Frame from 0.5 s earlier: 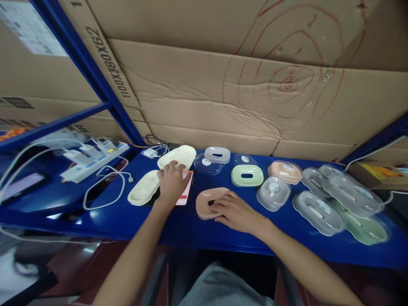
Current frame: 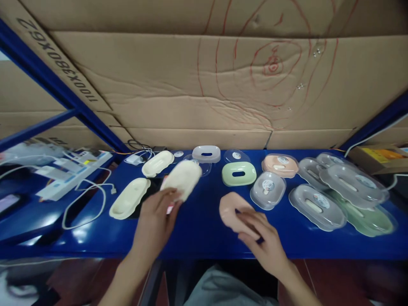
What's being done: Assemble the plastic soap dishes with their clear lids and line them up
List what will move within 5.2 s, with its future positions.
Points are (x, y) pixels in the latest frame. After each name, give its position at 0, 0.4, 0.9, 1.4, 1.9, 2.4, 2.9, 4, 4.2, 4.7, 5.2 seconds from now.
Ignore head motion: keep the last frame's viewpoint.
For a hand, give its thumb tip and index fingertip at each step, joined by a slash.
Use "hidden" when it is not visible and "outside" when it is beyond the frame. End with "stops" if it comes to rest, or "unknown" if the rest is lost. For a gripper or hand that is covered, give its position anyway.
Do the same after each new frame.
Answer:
pink slotted soap dish insert: (236, 212) (232, 220) (212, 224) (212, 228) (210, 225) (206, 231) (206, 231) (204, 233) (246, 192) (278, 151) (281, 151)
cream soap dish base: (182, 181) (215, 229) hidden hidden hidden hidden hidden hidden hidden hidden hidden
clear lid with sticker: (201, 167) (201, 167) (201, 167) (198, 165) (200, 167) (212, 223) (210, 223) (209, 223) (250, 183) (280, 145) (282, 145)
left hand: (179, 201)/(181, 195) (201, 241)/(204, 225) (205, 239)/(207, 219) (203, 242)/(201, 214) (204, 242)/(201, 214) (203, 243)/(193, 209) (202, 241)/(198, 213) (200, 241)/(194, 212) (199, 239)/(196, 212) (201, 239)/(207, 222) (203, 239)/(209, 225)
right hand: (240, 233)/(237, 218) (233, 240)/(225, 226) (217, 242)/(206, 229) (199, 179)/(196, 166) (201, 179)/(203, 162) (225, 243)/(217, 220) (223, 245)/(214, 222) (229, 241)/(219, 221) (262, 201)/(259, 181) (283, 156)/(285, 143) (285, 151)/(285, 142)

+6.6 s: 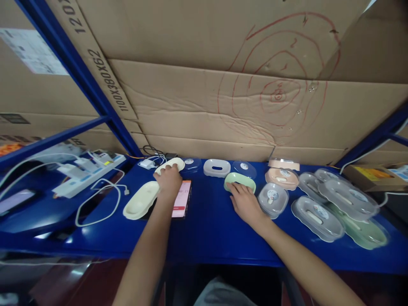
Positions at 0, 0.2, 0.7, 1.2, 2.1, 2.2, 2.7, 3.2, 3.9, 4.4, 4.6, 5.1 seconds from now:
green slotted soap dish insert: (240, 183) (241, 182) (238, 177) (225, 189) (222, 189) (223, 188) (223, 188) (224, 186) (228, 187) (232, 190) (247, 183) (253, 166)
cream soap dish base: (170, 167) (177, 164) (227, 194) (222, 199) hidden hidden hidden hidden hidden hidden hidden hidden
clear lid with sticker: (190, 164) (190, 164) (190, 164) (190, 164) (190, 164) (209, 163) (223, 183) (224, 182) (229, 182) (232, 186) (248, 180) (254, 162)
grey slotted soap dish insert: (217, 167) (217, 167) (217, 167) (217, 167) (217, 167) (217, 167) (217, 167) (217, 167) (221, 167) (206, 168) stops
clear lid with sticker: (244, 169) (244, 169) (244, 169) (244, 169) (244, 169) (244, 169) (244, 169) (244, 169) (244, 169) (233, 167) (223, 167) (226, 175)
left hand: (178, 173)/(178, 167) (181, 171)/(183, 167) (222, 201)/(228, 197) (219, 189)/(221, 185) (200, 164)/(200, 159) (206, 167)/(207, 161) (223, 194)/(225, 183) (224, 196)/(225, 177) (233, 170)/(236, 164) (230, 172)/(230, 165) (223, 173)/(222, 166) (226, 184)/(225, 175)
right hand: (234, 196)/(227, 184) (236, 191)/(233, 183) (238, 185)/(236, 179) (223, 204)/(216, 195) (223, 199)/(226, 177) (224, 197)/(233, 173) (225, 195)/(231, 175) (227, 195)/(231, 174) (230, 197)/(228, 179) (235, 198)/(230, 183) (249, 191)/(242, 177) (248, 188)/(247, 175)

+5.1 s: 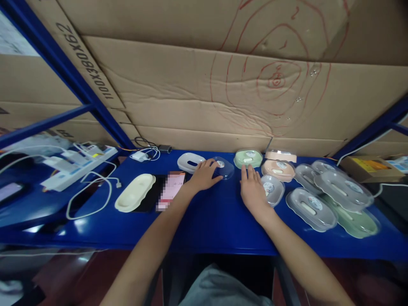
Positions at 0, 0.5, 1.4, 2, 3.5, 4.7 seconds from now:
grey slotted soap dish insert: (191, 162) (208, 180) (216, 175) (213, 180) (212, 182) (209, 180)
cream soap dish base: (135, 192) (135, 192) (211, 194) (213, 191) hidden hidden
clear lid with sticker: (221, 167) (230, 171) (236, 172) (236, 172) (234, 170) (232, 168)
left hand: (221, 177)/(220, 167) (206, 166)/(215, 162) (212, 207)/(223, 202) (209, 193)/(215, 188) (208, 190)/(210, 189) (207, 189)/(206, 163)
right hand: (243, 181)/(242, 168) (233, 187)/(226, 174) (223, 186)/(220, 179) (218, 197)/(214, 191) (241, 183)/(236, 170) (229, 178)/(230, 169)

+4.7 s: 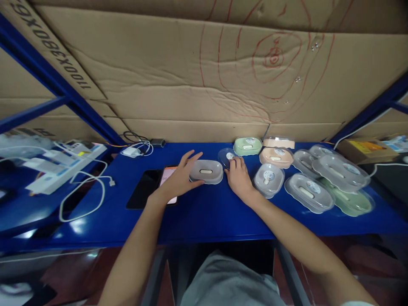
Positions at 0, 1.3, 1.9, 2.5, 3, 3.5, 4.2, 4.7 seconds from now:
grey slotted soap dish insert: (206, 172) (200, 173) (197, 174) (197, 167) (189, 153) (193, 153) (194, 153) (196, 151)
clear lid with sticker: (229, 158) (204, 167) (201, 167) (195, 162) (186, 149) (188, 147) (170, 145) (170, 145)
grey slotted soap dish insert: (269, 180) (269, 180) (269, 180) (269, 180) (252, 181) (226, 170) (226, 176) (222, 166)
clear lid with sticker: (269, 175) (269, 175) (269, 175) (269, 175) (252, 176) (225, 163) (228, 156) (228, 156)
left hand: (204, 181)/(202, 154) (204, 179)/(206, 160) (206, 178)/(207, 160) (199, 174)/(199, 158) (192, 158)/(190, 148) (192, 156)/(193, 151) (199, 160)/(202, 155) (197, 158)/(204, 154)
right hand: (227, 169)/(227, 159) (221, 179)/(207, 168) (217, 177)/(211, 165) (232, 173)/(224, 161) (259, 194)/(252, 176) (231, 177)/(228, 165) (226, 188)/(223, 179) (236, 173)/(226, 168)

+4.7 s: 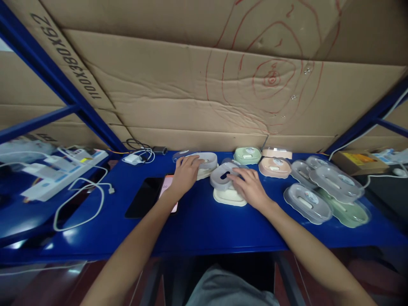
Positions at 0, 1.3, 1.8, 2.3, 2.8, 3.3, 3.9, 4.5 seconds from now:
green slotted soap dish insert: (247, 156) (239, 162) (240, 162) (229, 157) (232, 157) stops
clear lid with sticker: (248, 152) (240, 157) (239, 153) (238, 148) stops
grey slotted soap dish insert: (203, 161) (174, 157) stops
cream soap dish base: (204, 173) (172, 168) stops
grey slotted soap dish insert: (224, 175) (196, 164) stops
cream soap dish base: (230, 196) (224, 180) (222, 181) (220, 179) stops
pink slotted soap dish insert: (275, 167) (275, 167) (275, 167) (275, 167) (275, 168) (262, 174) (256, 179) (234, 171)
clear lid with sticker: (277, 163) (277, 163) (277, 163) (277, 163) (279, 163) (267, 168) (263, 168) (263, 168)
left hand: (199, 166)/(206, 162) (224, 192)/(226, 184) (223, 192)/(224, 188) (218, 189)/(221, 186) (218, 187)/(220, 185) (218, 188)/(221, 186) (218, 188)/(221, 186) (222, 186)/(224, 179)
right hand: (237, 182)/(227, 177) (240, 165)/(238, 158) (237, 169)/(235, 164) (235, 168)/(228, 161) (260, 171)/(259, 160) (261, 176)/(259, 162) (249, 180)/(251, 177) (234, 175)/(228, 172)

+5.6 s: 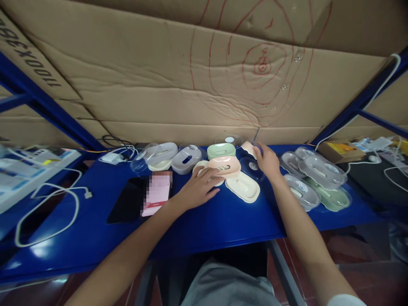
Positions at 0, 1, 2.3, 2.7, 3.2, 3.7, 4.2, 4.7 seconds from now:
pink slotted soap dish insert: (251, 150) (180, 151) (218, 147) (218, 147) (218, 147) (218, 147) (218, 147) hidden
pink slotted soap dish insert: (223, 167) (215, 172) (215, 172) (218, 172) (208, 172) stops
grey slotted soap dish insert: (301, 193) (301, 193) (295, 193) (292, 192) (194, 152) (168, 143) (167, 142) (195, 129)
left hand: (218, 188)/(224, 181) (184, 150)/(173, 143) (201, 166)/(202, 160) (210, 172)/(212, 164) (197, 162)/(185, 142) (167, 146)/(145, 137) (162, 145)/(143, 134) (169, 148)/(141, 134)
right hand: (256, 147)/(257, 143) (201, 147)/(197, 145) (288, 200)/(298, 183) (290, 196)/(295, 181) (200, 154)/(198, 139) (181, 139)/(180, 131) (182, 142)/(178, 137) (200, 135)/(200, 137)

